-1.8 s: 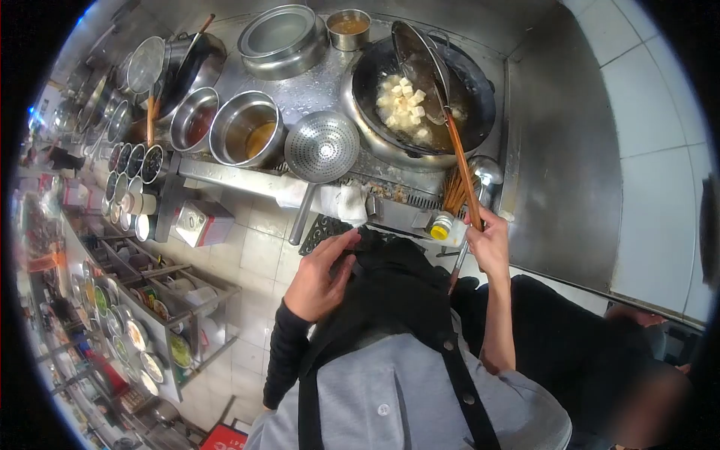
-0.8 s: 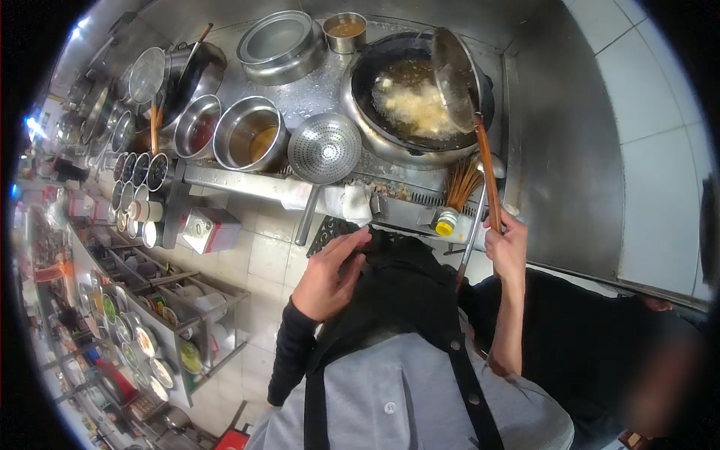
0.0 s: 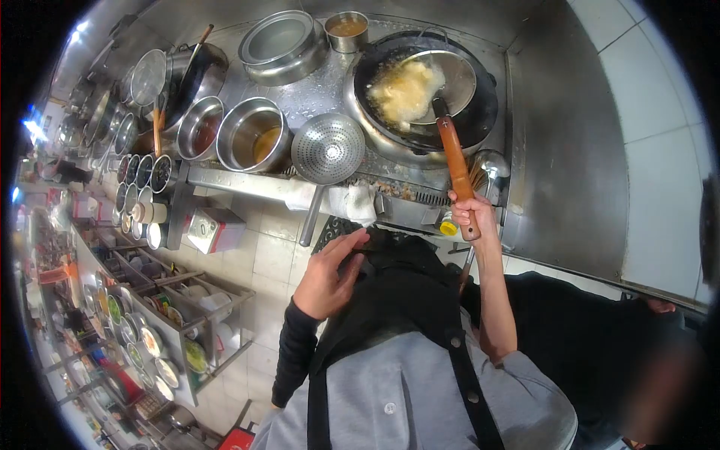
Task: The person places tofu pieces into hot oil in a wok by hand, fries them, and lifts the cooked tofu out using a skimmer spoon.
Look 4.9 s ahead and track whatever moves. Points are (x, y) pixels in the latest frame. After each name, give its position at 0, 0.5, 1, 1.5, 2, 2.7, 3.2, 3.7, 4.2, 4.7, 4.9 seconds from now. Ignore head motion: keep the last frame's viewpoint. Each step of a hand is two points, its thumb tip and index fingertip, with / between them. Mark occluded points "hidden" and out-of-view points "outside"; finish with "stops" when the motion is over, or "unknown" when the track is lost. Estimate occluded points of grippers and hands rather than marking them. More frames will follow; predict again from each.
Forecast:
mesh skimmer with wooden handle: (439, 101) (433, 96) (432, 93) (463, 99) (461, 116) (431, 104) (433, 104) (423, 98) (360, 118) (286, 115) (269, 141)
batch of golden fried tofu cubes: (405, 91) (408, 96) (406, 103) (406, 103) (406, 103) (387, 96) (390, 93) (371, 92) (329, 149) stops
left hand: (358, 258)/(366, 231) (360, 259)/(366, 231) (366, 279)/(379, 247) (371, 272)/(383, 245) outside/(233, 430) outside (245, 357)/(229, 358) (259, 291)/(258, 264) (263, 303)/(263, 274) (289, 302)/(297, 282) (285, 305)/(285, 278)
right hand: (460, 204)/(455, 192) (470, 227)/(466, 218) (484, 239)/(480, 230) (480, 229)/(475, 216) (463, 220)/(461, 208) (464, 205)/(460, 194) (474, 205)/(468, 198) (494, 222)/(488, 215) (413, 260)/(411, 252) (318, 244)/(319, 247) (298, 253)/(294, 253)

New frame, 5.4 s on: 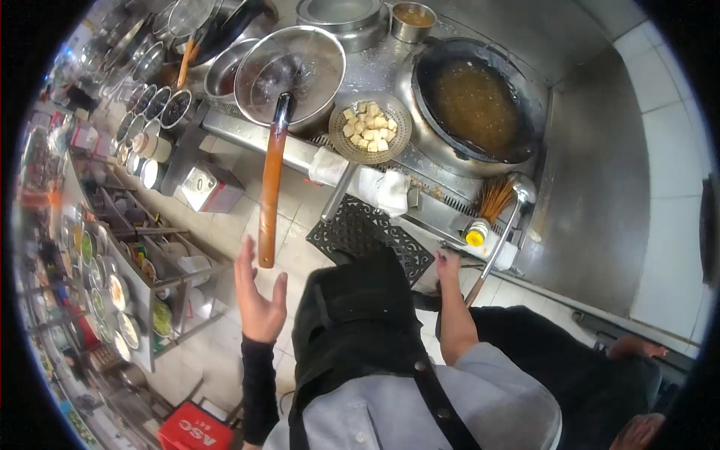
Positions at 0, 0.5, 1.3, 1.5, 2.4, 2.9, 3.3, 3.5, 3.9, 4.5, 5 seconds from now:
metal bowl of floured tofu: hidden hidden hidden hidden (112, 335) (118, 332) (105, 337) (75, 306) (57, 251) (343, 82) (397, 99)
white tofu piece: hidden hidden hidden hidden hidden hidden hidden hidden hidden (411, 122) (507, 152)
left hand: (280, 277)/(249, 238) (368, 290)/(374, 268) (337, 284)/(338, 260) (349, 288)/(350, 265) (162, 307)/(160, 300) (142, 336)/(143, 336) (133, 347)/(132, 350) (121, 315)/(117, 313) (129, 252)/(120, 244) (326, 162)/(318, 146) (344, 177)/(331, 166)
right hand: (452, 248)/(449, 247) (448, 241)/(445, 237) (459, 239)/(451, 236) (459, 235)/(451, 232) (414, 251)/(413, 256) (248, 292)/(257, 283) (123, 299)/(124, 296) (112, 308)/(106, 301) (130, 244)/(125, 230) (405, 134)/(417, 111) (510, 152)/(513, 140)

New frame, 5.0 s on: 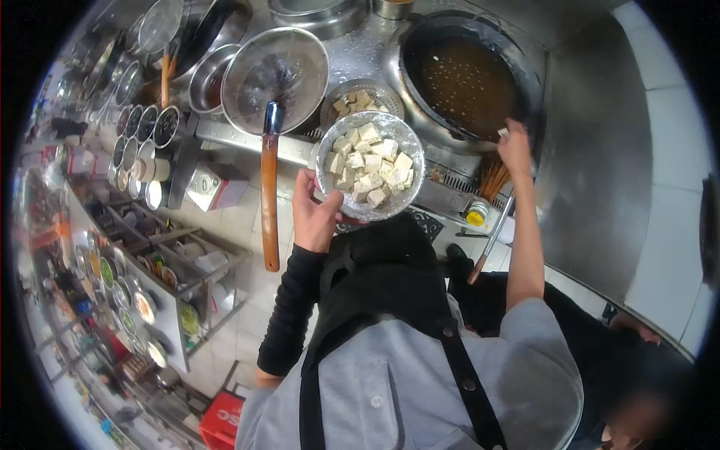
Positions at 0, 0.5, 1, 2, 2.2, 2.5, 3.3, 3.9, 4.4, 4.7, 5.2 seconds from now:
metal bowl of floured tofu: (370, 166) (324, 211) (381, 212) (300, 230) (308, 208) (316, 181) (335, 149) (242, 200) (287, 185) (335, 172) (389, 170)
white tofu piece: (503, 133) (479, 109) (479, 109) hidden hidden hidden hidden hidden hidden hidden hidden
white tofu piece: hidden hidden (423, 167) (480, 100) stops
small bunch of white tofu pieces: hidden hidden hidden (355, 171) (346, 162) (372, 143) (425, 75) (441, 67) stops
white tofu piece: hidden hidden hidden hidden hidden hidden hidden hidden hidden (384, 150) (506, 126)
left hand: (339, 193)/(326, 184) (333, 217)/(320, 205) (360, 207)/(347, 200) (338, 206)/(317, 202) (337, 193)/(318, 190) (347, 173)/(329, 170) (350, 172)/(336, 165) (310, 191)/(295, 182) (331, 178)/(314, 172) (358, 174)/(348, 161) (368, 187)/(360, 172)
right hand: (506, 132)/(508, 120) (371, 189)/(379, 172) (414, 174)/(425, 172) (334, 191)/(356, 154) (336, 189)/(343, 145) (359, 169)/(357, 143) (425, 66)/(430, 59) (352, 159)/(370, 141) (343, 163)/(344, 148) (387, 156)/(386, 136) (514, 121)/(514, 113)

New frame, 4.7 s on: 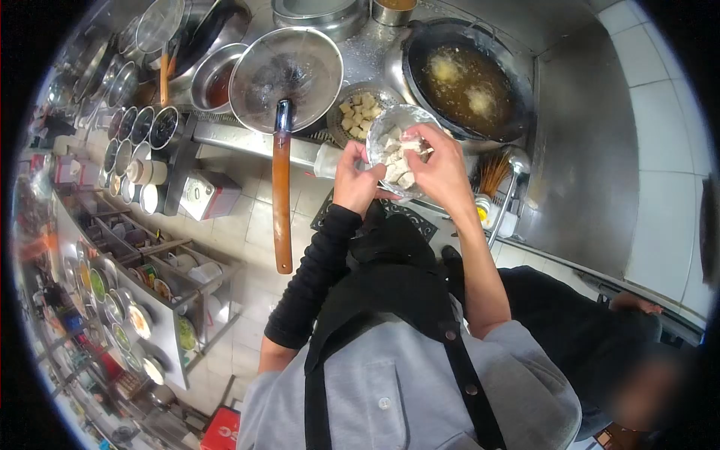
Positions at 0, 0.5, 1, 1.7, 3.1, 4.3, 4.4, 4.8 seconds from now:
metal bowl of floured tofu: (404, 151) (418, 160) (400, 190) (416, 167) (397, 152) (396, 139) (396, 139) (398, 128)
white tofu piece: (411, 144) (505, 127) hidden hidden hidden hidden hidden hidden
left hand: (383, 168)/(373, 155) (393, 181)/(384, 167) (371, 217)/(362, 198) (396, 198)/(379, 190) (382, 169)/(366, 162) (382, 156)/(368, 144) (381, 155)/(367, 143) (385, 147)/(371, 135)
right hand: (414, 150)/(413, 131) (513, 121)/(512, 114) (498, 197)/(495, 183) (409, 177)/(404, 154) (379, 133)/(395, 122) (391, 118)/(387, 133) (386, 120)/(381, 130) (399, 124)/(393, 113)

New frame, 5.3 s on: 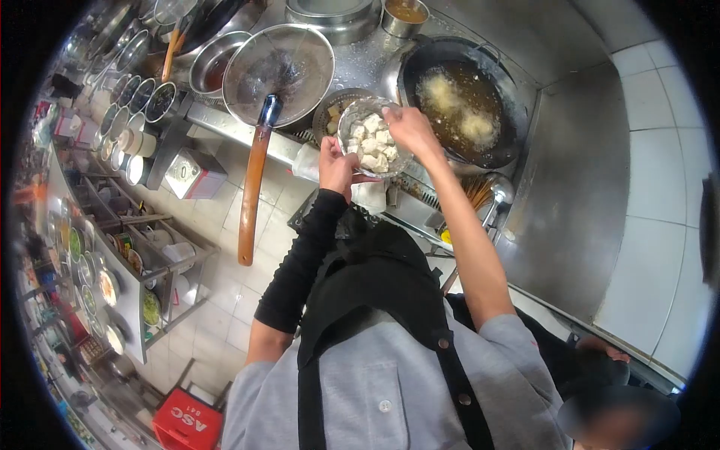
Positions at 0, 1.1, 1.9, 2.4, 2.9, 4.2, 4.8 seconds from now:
metal bowl of floured tofu: (375, 138) (403, 156) (389, 165) (385, 159) (403, 171) (376, 155) (397, 166)
white tofu piece: hidden (411, 131) (456, 134) hidden hidden hidden hidden
left hand: (358, 157)/(343, 145) (381, 171)/(375, 152) (365, 179)/(356, 162) (361, 183)/(349, 164) (376, 188)/(370, 169) (353, 171)/(340, 158) (374, 179)/(366, 160)
right hand: (384, 113)/(394, 119) (410, 137)/(411, 121) (453, 135)/(457, 126) (403, 196)/(401, 182) (446, 173)/(451, 156) (375, 190)/(393, 166) (448, 129)/(446, 132)

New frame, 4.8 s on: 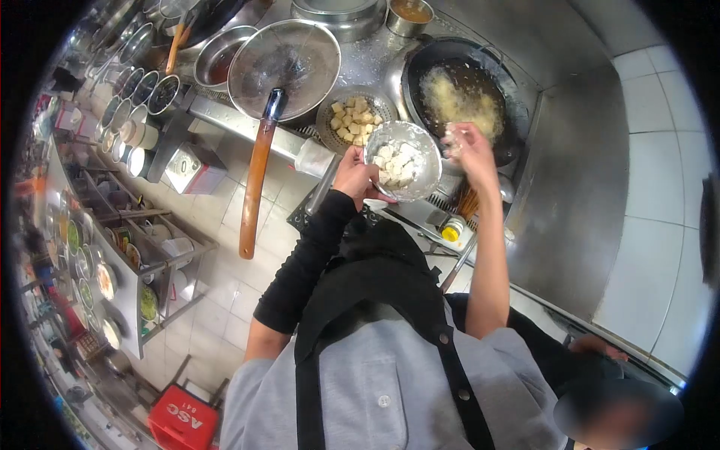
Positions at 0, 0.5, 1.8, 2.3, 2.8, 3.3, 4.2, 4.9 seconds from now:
metal bowl of floured tofu: (402, 161) (378, 165) (401, 153) (424, 158) (391, 161) (377, 152) (413, 166) (347, 167)
small bunch of white tofu pieces: hidden hidden (413, 142) (426, 143) (434, 108) hidden hidden hidden
left hand: (379, 173)/(371, 154) (354, 180)/(347, 162) (378, 172)/(370, 152) (400, 170)/(395, 152) (367, 177)/(359, 159) (354, 175)/(343, 154) (387, 183)/(381, 161) (322, 193)/(311, 175)
right hand: (452, 127)/(450, 130) (570, 136)/(577, 143) (405, 150)/(408, 136) (424, 150)/(421, 139) (439, 111)/(432, 102) (448, 172)/(447, 146) (463, 146)/(469, 131) (549, 168)/(546, 154)

